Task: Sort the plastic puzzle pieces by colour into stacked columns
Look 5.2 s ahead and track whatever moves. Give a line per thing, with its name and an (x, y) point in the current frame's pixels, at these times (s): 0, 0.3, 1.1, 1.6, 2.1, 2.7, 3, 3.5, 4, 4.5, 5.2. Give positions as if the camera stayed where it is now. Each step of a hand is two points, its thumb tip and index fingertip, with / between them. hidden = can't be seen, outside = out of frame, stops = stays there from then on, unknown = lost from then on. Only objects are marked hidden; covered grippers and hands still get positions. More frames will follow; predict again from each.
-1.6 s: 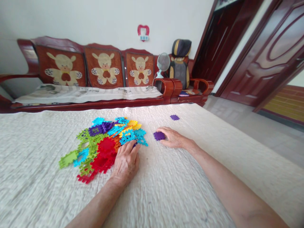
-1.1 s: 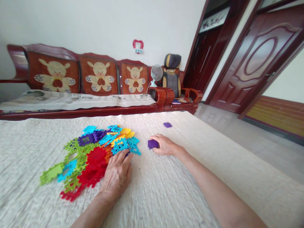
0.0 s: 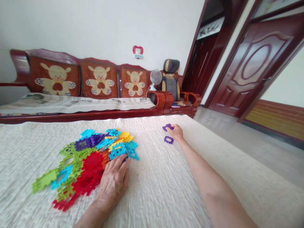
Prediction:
purple square frame piece: (169, 140) (169, 140) (169, 140) (169, 140) (170, 136) (169, 141) (169, 140) (167, 141) (167, 140) (167, 127) (165, 128)
right hand: (167, 128)/(171, 127) (165, 127)/(169, 127) (165, 131)/(168, 128) (169, 138)/(168, 136) (172, 134)/(169, 135) (168, 132)/(167, 131) (168, 143)/(165, 138) (170, 145)/(163, 138) (166, 143)/(164, 138) (167, 129)/(167, 127) (164, 128)/(164, 124)

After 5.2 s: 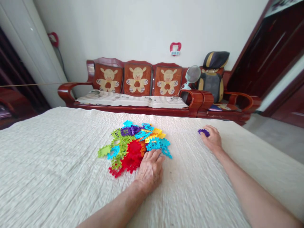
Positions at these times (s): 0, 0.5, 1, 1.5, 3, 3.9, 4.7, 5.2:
purple window puzzle piece: hidden hidden hidden hidden (162, 149) (167, 148) (168, 145) (169, 153)
light blue square frame piece: hidden hidden (167, 155) (172, 163) hidden (177, 175) stops
light blue perforated puzzle piece: (154, 144) (157, 146) (159, 148) (162, 148) (168, 151) hidden hidden hidden
left hand: (160, 164)/(166, 159) (165, 168)/(169, 170) (164, 168)/(170, 168) (163, 166)/(168, 164) (164, 170)/(169, 171) stops
right hand: (202, 133)/(203, 128) (165, 144)/(159, 138) (166, 147)/(159, 144) (168, 146)/(162, 141) (165, 153)/(162, 144) (171, 147)/(171, 146) (174, 147)/(172, 143) (172, 154)/(172, 152)

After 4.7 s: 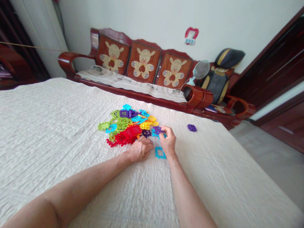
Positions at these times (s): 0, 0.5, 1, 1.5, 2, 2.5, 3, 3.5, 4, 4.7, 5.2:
purple window puzzle piece: (158, 130) (158, 136) (157, 138) (171, 129) (178, 139) (179, 140) (178, 139) (193, 127) stops
right hand: (163, 132)/(162, 130) (159, 137)/(159, 136) (160, 135)/(161, 133) (175, 132)/(175, 131) (183, 145)/(177, 135) (176, 142)/(178, 135) (176, 140)/(178, 137) (192, 129)/(197, 126) stops

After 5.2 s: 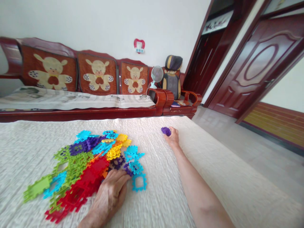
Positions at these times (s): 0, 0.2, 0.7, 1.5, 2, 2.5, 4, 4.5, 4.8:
purple square frame piece: (128, 169) (128, 169) (128, 170) (134, 153) (151, 140) (156, 147) (167, 132) stops
right hand: (165, 134)/(168, 128) (167, 134)/(169, 129) (132, 178)/(127, 171) (137, 154)/(136, 155) (154, 143)/(151, 141) (163, 151)/(154, 143) (170, 137)/(167, 128) (165, 136)/(170, 129) (166, 136)/(169, 129)

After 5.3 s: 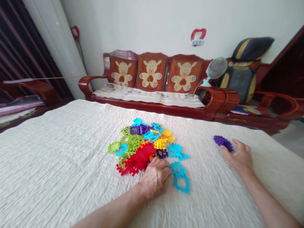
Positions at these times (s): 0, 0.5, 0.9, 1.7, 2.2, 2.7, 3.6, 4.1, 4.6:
dark purple square frame piece: (162, 153) (162, 153) (159, 154) (169, 157) (191, 143) (191, 146) (195, 141) (193, 147) (192, 147)
dark purple square frame piece: hidden hidden hidden (169, 158) (191, 144) (193, 149) stops
right hand: (223, 146)/(230, 140) (184, 153)/(179, 151) (168, 160)/(160, 158) (175, 161)/(170, 161) (194, 145)/(190, 142) (198, 149)/(194, 140) (199, 143)/(194, 141) (198, 152)/(188, 143) (192, 151)/(186, 141)

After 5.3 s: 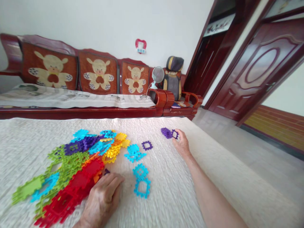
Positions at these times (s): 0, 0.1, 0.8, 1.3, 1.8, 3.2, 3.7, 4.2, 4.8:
dark purple square frame piece: (175, 134) (174, 136) (169, 134) (169, 134) (167, 134) (167, 134) hidden hidden hidden
dark purple square frame piece: (147, 146) (147, 146) (147, 146) (147, 146) (147, 146) (154, 146) (168, 133) stops
right hand: (173, 138)/(175, 130) (173, 139)/(173, 131) (172, 139)/(168, 130) (171, 140)/(169, 130) (155, 147)/(150, 139) (152, 149)/(152, 139) (166, 137)/(170, 127) stops

